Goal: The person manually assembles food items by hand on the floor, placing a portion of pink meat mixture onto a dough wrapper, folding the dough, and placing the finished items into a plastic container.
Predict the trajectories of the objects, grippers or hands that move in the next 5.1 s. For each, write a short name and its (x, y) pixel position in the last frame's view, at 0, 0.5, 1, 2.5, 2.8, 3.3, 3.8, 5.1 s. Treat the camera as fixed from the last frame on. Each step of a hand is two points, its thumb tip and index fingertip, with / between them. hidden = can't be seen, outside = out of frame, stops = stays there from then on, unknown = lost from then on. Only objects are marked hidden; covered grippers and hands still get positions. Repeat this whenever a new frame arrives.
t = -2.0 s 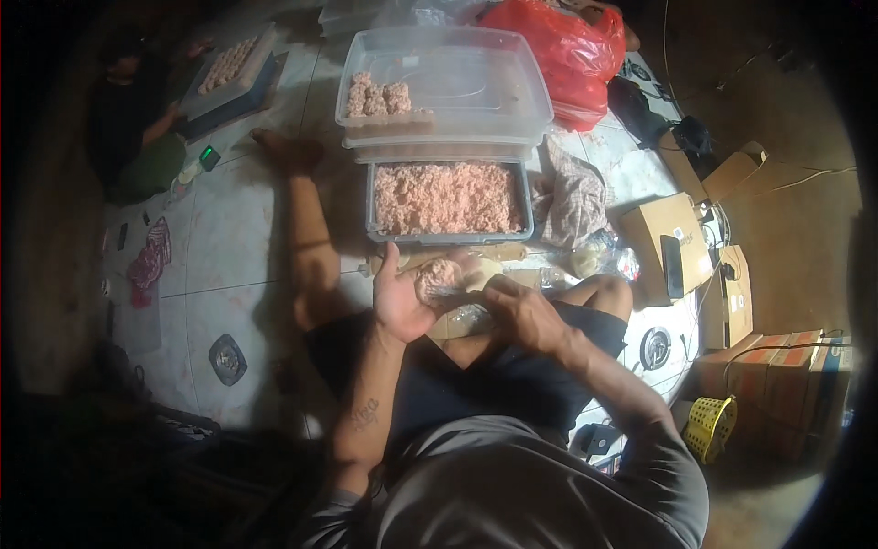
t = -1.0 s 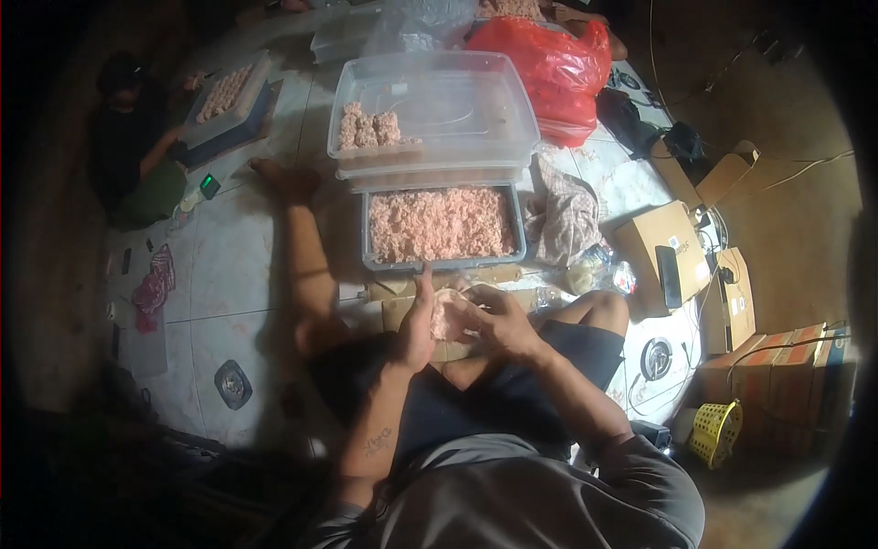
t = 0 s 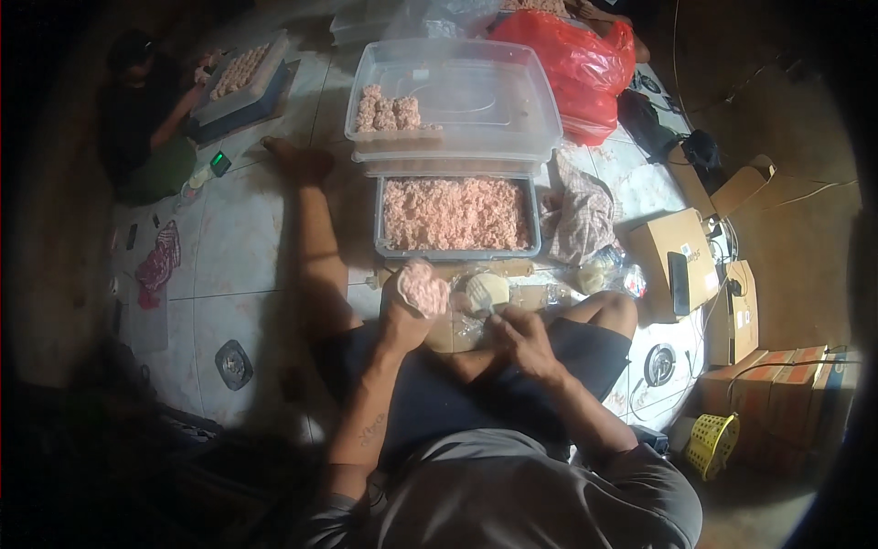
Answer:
meat-filled dumpling: (423, 290) (427, 296) (432, 292) (447, 298) (445, 324) (432, 291) (441, 293) (431, 297)
metal fork: (487, 306) (486, 317) (460, 309) (477, 317) (490, 228) (480, 300) (488, 269) (469, 310)
left hand: (458, 306)/(443, 277) (462, 313)/(440, 279) (474, 310)/(454, 281) (474, 302)/(451, 291) (463, 341)/(455, 317) (468, 308)/(448, 288) (462, 304)/(445, 287) (461, 305)/(446, 291)
right hand: (495, 316)/(486, 316) (496, 327)/(491, 325) (483, 330)/(475, 320) (500, 331)/(496, 321) (508, 249)/(501, 238) (517, 304)/(508, 296) (514, 286)/(510, 281) (502, 327)/(496, 323)

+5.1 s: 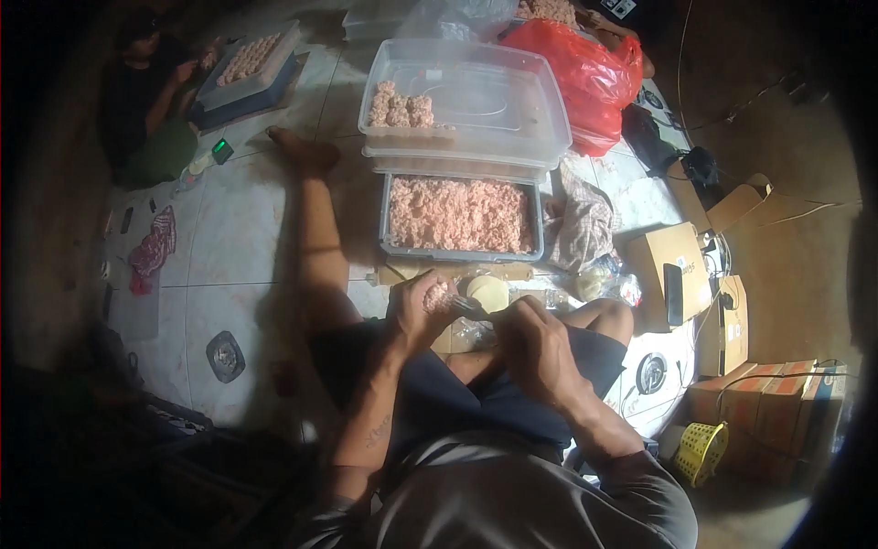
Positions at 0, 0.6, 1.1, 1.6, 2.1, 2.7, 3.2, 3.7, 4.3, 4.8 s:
meat-filled dumpling: (436, 295) (443, 301) (447, 280) (438, 295) (446, 298) (419, 288) (432, 194) (443, 119) stops
metal fork: (473, 310) (535, 215) (473, 295) (530, 219) (478, 310) (513, 273) (506, 248) (499, 223) stops
checked cloth rag: (583, 222) (583, 222) (583, 222) (583, 222) (583, 222) (583, 222) (583, 222) (583, 222) (583, 222) (576, 204)
left hand: (465, 305)/(451, 290) (477, 322)/(460, 284) (475, 295)/(459, 276) (478, 320)/(458, 294) (477, 312)/(465, 292) (461, 295)/(439, 281) (417, 270)/(397, 230) (434, 287)/(426, 276) (422, 288)/(420, 282) (488, 198)/(534, 215)
right hand: (509, 327)/(503, 323) (534, 248)/(527, 244) (501, 313)/(493, 299) (534, 250)/(531, 242) (513, 321)/(508, 312) (528, 291)/(528, 283) (455, 215)/(455, 204) (441, 113)/(440, 115) (571, 120)/(575, 123) (590, 225)/(595, 210)

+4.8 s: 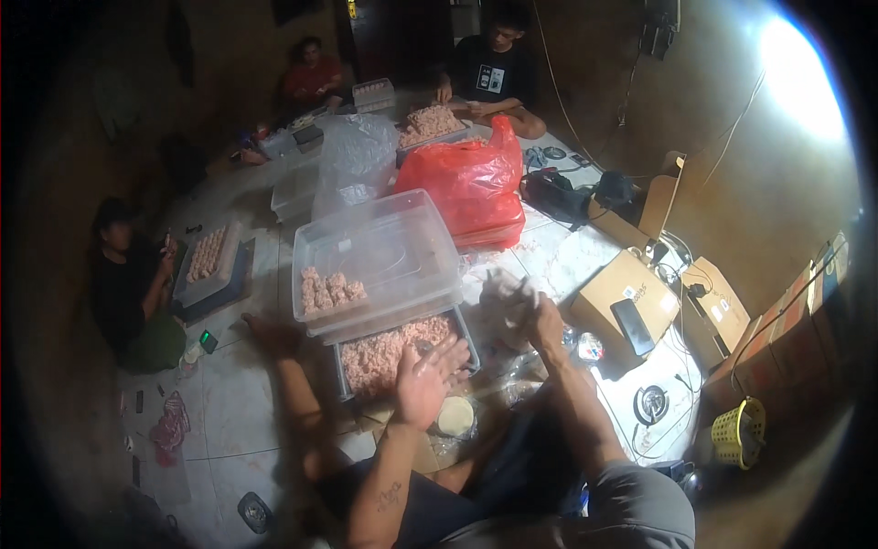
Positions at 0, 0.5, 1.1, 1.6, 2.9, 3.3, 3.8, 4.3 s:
checked cloth rag: (510, 299) (528, 303) (519, 302) (504, 304) stops
left hand: (406, 342)/(459, 335) (523, 323)/(528, 322) (491, 316)/(513, 311) (473, 418)/(471, 417) (477, 419)/(453, 396) (469, 417)/(447, 406) (480, 417)/(459, 415) (454, 407)/(448, 409)
right hand: (535, 309)/(535, 293) (529, 304)/(533, 293) (521, 313)/(528, 297) (531, 315)/(534, 311) (408, 337)/(413, 335) (415, 330)/(413, 329) (424, 334)/(426, 334) (424, 338)/(429, 340)

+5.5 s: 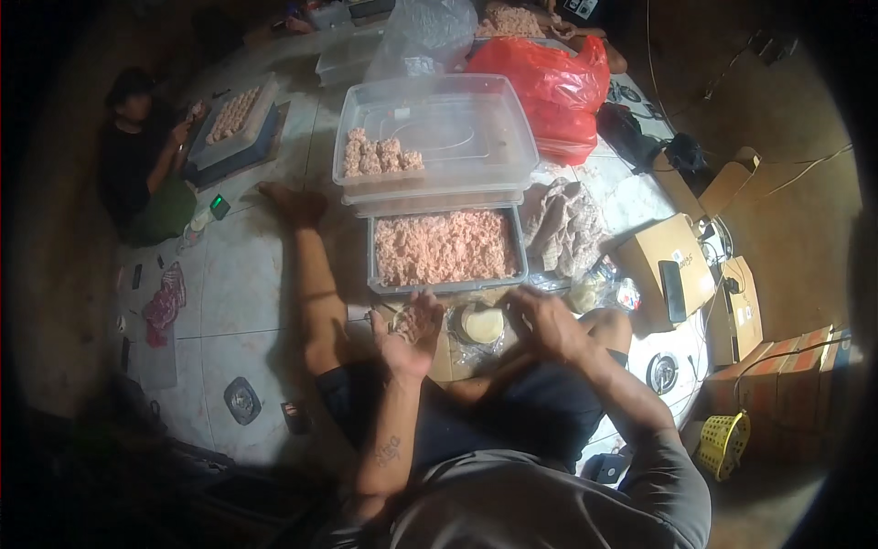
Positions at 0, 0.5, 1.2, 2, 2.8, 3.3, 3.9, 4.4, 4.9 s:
metal fork: (491, 306) (487, 310) (482, 316) (445, 333) (455, 303) (469, 324) (482, 343) (470, 339) (492, 323)
meat-filled dumpling wrapper: (413, 323) (442, 339) (419, 314) (427, 329) (447, 346) (431, 307) (446, 324) (445, 327) (424, 312)
left hand: (378, 308)/(420, 293) (407, 314)/(453, 313) (375, 295)/(432, 281) (371, 307)/(435, 299) (443, 343)/(453, 319) (462, 317)/(443, 296) (471, 329)/(454, 306) (469, 325)/(455, 311) (456, 323)/(442, 313)
right hand: (516, 312)/(505, 301) (460, 261)/(462, 264) (506, 337)/(477, 312) (484, 348)/(461, 331) (449, 327)/(444, 320) (474, 332)/(469, 339) (482, 342)/(472, 338) (477, 348)/(467, 345) (498, 340)/(493, 345)

